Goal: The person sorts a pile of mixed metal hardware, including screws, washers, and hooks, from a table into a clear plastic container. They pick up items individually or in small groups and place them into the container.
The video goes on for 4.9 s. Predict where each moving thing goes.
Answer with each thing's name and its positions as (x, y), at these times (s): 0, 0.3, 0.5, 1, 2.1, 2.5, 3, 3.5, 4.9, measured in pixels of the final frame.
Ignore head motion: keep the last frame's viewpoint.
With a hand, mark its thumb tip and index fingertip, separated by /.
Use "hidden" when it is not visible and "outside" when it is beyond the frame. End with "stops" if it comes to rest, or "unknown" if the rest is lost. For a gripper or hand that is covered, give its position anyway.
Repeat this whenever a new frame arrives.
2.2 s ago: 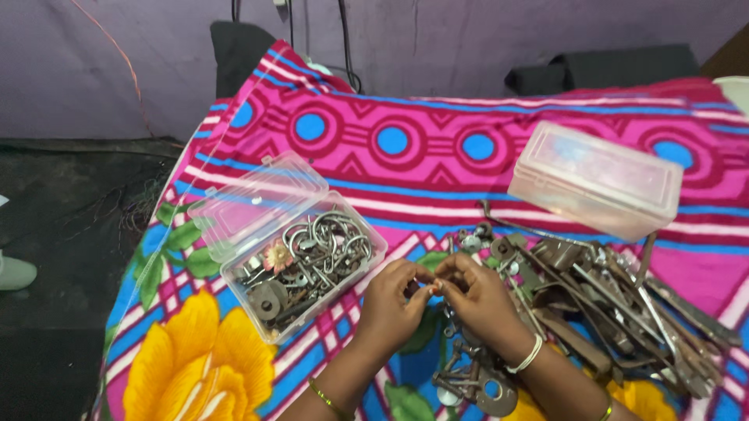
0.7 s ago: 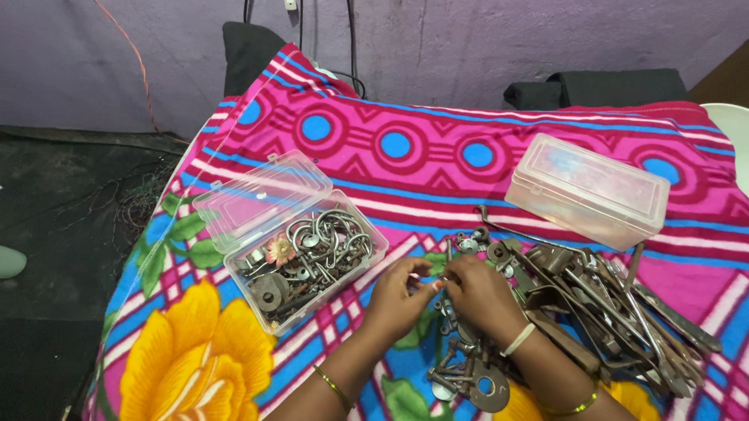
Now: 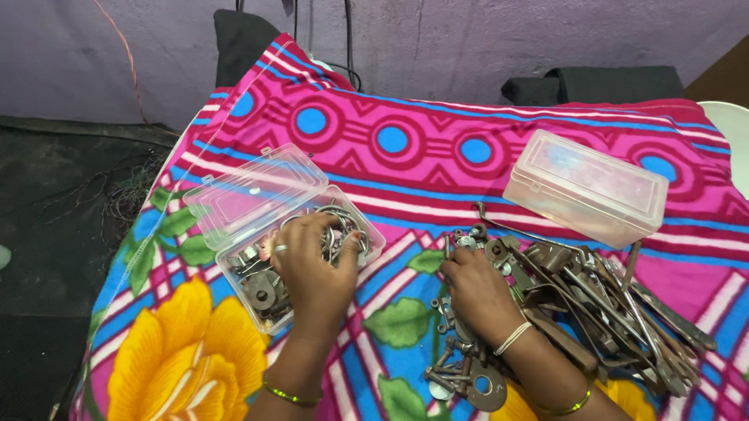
small bunch of screws and nuts: hidden hidden hidden (429, 279) (415, 294) hidden hidden hidden hidden
short dark screw: hidden hidden hidden hidden hidden (436, 280) (404, 261) hidden hidden
left hand: (359, 238)/(338, 222) (435, 289)/(425, 272) (438, 292)/(428, 276) (438, 280)/(439, 275) (417, 263)/(433, 272) (366, 240)/(355, 232) (402, 261)/(401, 255) (395, 255)/(379, 233) (432, 293)/(431, 274)
right hand: (452, 281)/(443, 271) (453, 281)/(448, 271) (454, 279)/(450, 270) (438, 277)/(435, 269) (432, 287)/(431, 269) (439, 274)/(443, 262) (440, 273)/(444, 260) (449, 297)/(448, 285) (436, 284)/(433, 284)

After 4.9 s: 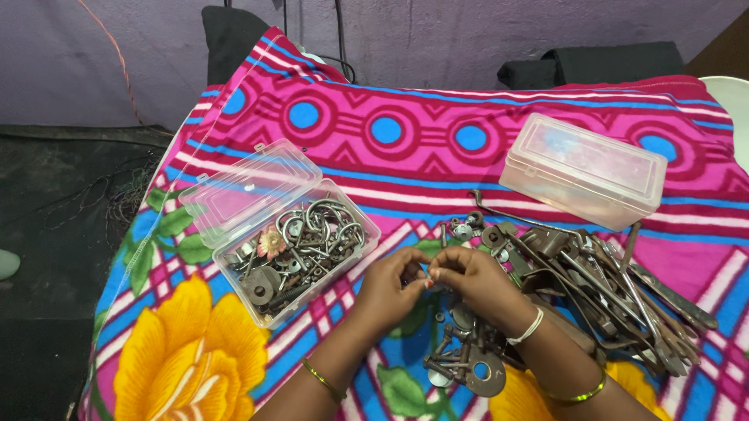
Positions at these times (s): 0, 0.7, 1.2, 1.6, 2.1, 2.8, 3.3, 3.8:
round silver washer: (426, 274) (267, 240) stops
left hand: (428, 283)/(427, 264) (391, 257)/(386, 245) (432, 298)/(444, 290) (350, 240)/(351, 228) (434, 283)/(433, 260) (381, 249)/(378, 233) (426, 315)/(435, 310) (418, 265)/(426, 269)
right hand: (433, 274)/(430, 274) (448, 276)/(448, 265) (452, 269)/(454, 259) (459, 271)/(462, 261) (436, 269)/(438, 254) (447, 308)/(451, 286) (450, 290)/(451, 280) (442, 267)/(445, 262)

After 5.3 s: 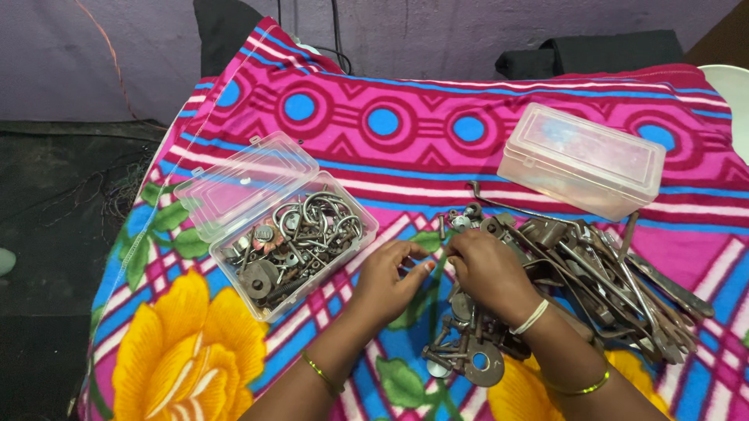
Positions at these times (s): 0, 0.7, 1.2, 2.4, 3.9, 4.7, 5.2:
left hand: (427, 263)/(422, 256) (345, 217)/(329, 208) (425, 259)/(416, 246) (352, 216)/(335, 207) (417, 248)/(435, 258) (336, 210)/(302, 190) (377, 228)/(351, 206)
right hand: (452, 260)/(450, 254) (457, 272)/(452, 261) (455, 263)/(451, 250) (472, 229)/(475, 222) (443, 267)/(439, 254) (445, 267)/(447, 252) (463, 274)/(457, 268)

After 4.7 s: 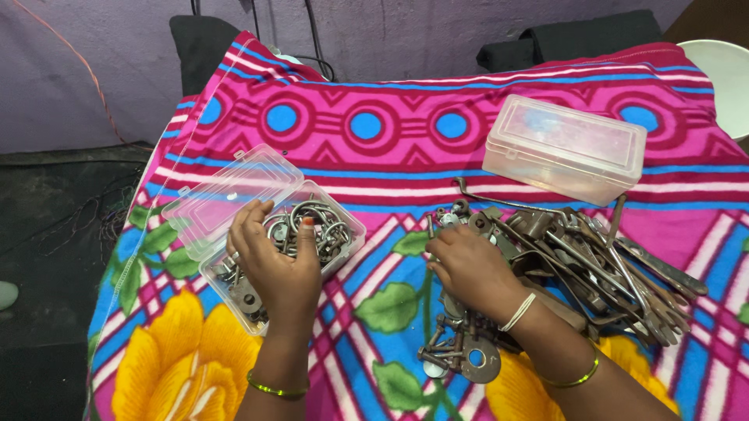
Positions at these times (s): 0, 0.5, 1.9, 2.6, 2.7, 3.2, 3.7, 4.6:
left hand: (311, 222)/(275, 205) (355, 236)/(326, 216) (293, 224)/(287, 216) (389, 249)/(393, 247) (363, 242)/(356, 237) (370, 245)/(350, 231) (389, 245)/(405, 251) (404, 260)/(404, 250)
right hand: (429, 268)/(430, 253) (450, 274)/(443, 267) (458, 240)/(450, 230) (429, 251)/(426, 237) (424, 260)/(419, 240) (428, 265)/(426, 253) (426, 261)/(423, 248) (419, 261)/(417, 252)

